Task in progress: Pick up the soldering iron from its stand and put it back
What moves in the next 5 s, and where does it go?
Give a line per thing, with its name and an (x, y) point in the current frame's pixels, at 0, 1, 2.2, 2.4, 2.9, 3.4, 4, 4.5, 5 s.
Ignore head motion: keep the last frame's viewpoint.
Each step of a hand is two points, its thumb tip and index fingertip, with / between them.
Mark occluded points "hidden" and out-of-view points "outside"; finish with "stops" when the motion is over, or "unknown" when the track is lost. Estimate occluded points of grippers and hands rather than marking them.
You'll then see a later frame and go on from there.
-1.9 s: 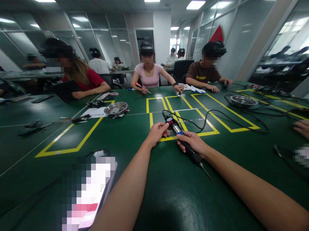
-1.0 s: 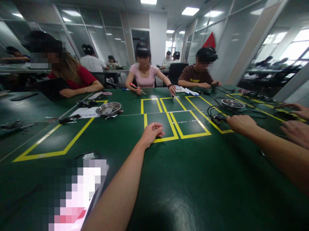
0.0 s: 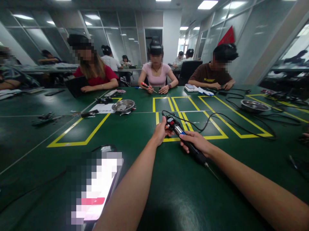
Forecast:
black corded soldering iron: (186, 141) (193, 142) (192, 142) (192, 142) (193, 142) (193, 142) (195, 137) (260, 126) (256, 128)
left hand: (165, 117)/(172, 125) (175, 124)/(176, 129) (175, 125)/(175, 127) (175, 125)/(175, 127) (176, 125)/(175, 128) (176, 125)/(175, 128) (176, 124)/(175, 126) (177, 128)/(175, 126) (177, 128)/(175, 126)
right hand: (182, 136)/(180, 137) (189, 136)/(187, 137) (188, 136)/(187, 138) (188, 136)/(187, 138) (189, 137)/(188, 139) (189, 137)/(187, 138) (191, 134)/(191, 135) (248, 126)/(254, 126) (253, 131)/(254, 129)

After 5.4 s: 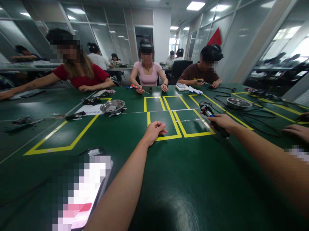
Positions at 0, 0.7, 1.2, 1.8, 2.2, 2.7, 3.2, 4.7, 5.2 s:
black corded soldering iron: (215, 122) (177, 139) (181, 137) (181, 137) (181, 137) (181, 137) (181, 137) hidden (235, 124)
right hand: (203, 119)/(205, 121) (173, 134)/(172, 135) (177, 133)/(175, 134) stops

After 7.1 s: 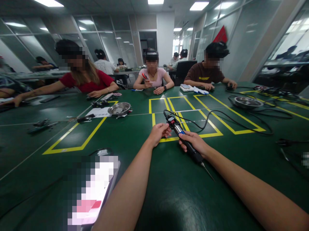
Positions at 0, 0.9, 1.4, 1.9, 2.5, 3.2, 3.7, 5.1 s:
black corded soldering iron: (185, 139) (185, 141) (185, 139) (186, 139) (186, 139) (247, 120) hidden (185, 140)
right hand: (181, 136)/(180, 137) (180, 137)/(179, 139) (181, 135)/(180, 136) (182, 135)/(180, 136) (181, 136)/(181, 137) (241, 122)/(241, 122) unknown

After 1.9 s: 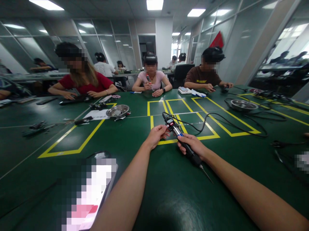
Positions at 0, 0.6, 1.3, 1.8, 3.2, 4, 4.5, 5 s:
black corded soldering iron: (183, 142) (184, 142) (242, 122) hidden (182, 142) (183, 143) (181, 141) (235, 128)
right hand: (180, 137)/(178, 138) (179, 138)/(178, 139) (237, 125)/(237, 125) unknown

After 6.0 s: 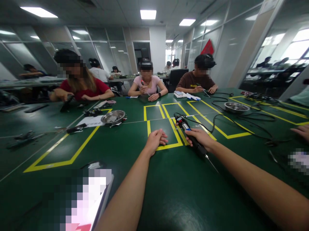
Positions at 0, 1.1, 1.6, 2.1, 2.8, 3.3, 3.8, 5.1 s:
black corded soldering iron: (192, 136) (181, 146) (181, 145) (206, 138) (233, 128) (179, 145) stops
left hand: (162, 129)/(165, 134) (164, 132)/(165, 135) (165, 131)/(165, 136) (165, 132)/(163, 132) (167, 132)/(164, 134) (163, 129)/(165, 133) (164, 130)/(166, 135) (164, 132)/(163, 135)
right hand: (185, 132)/(186, 133) (177, 142)/(176, 143) (176, 143)/(175, 144) (198, 137)/(199, 138) (227, 130)/(231, 129) (174, 141)/(173, 142) (176, 141)/(176, 144) (177, 143)/(177, 145)

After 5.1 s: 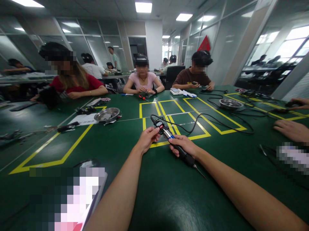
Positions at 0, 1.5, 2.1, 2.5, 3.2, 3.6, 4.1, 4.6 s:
black corded soldering iron: (175, 142) (222, 129) (224, 124) (175, 134) (173, 143) stops
right hand: (171, 140)/(171, 142) (213, 128)/(219, 128) (218, 126)/(219, 125) (170, 129)/(171, 131) (168, 140)/(168, 141) (169, 139)/(168, 140) (170, 138)/(169, 140) (170, 138)/(170, 140)

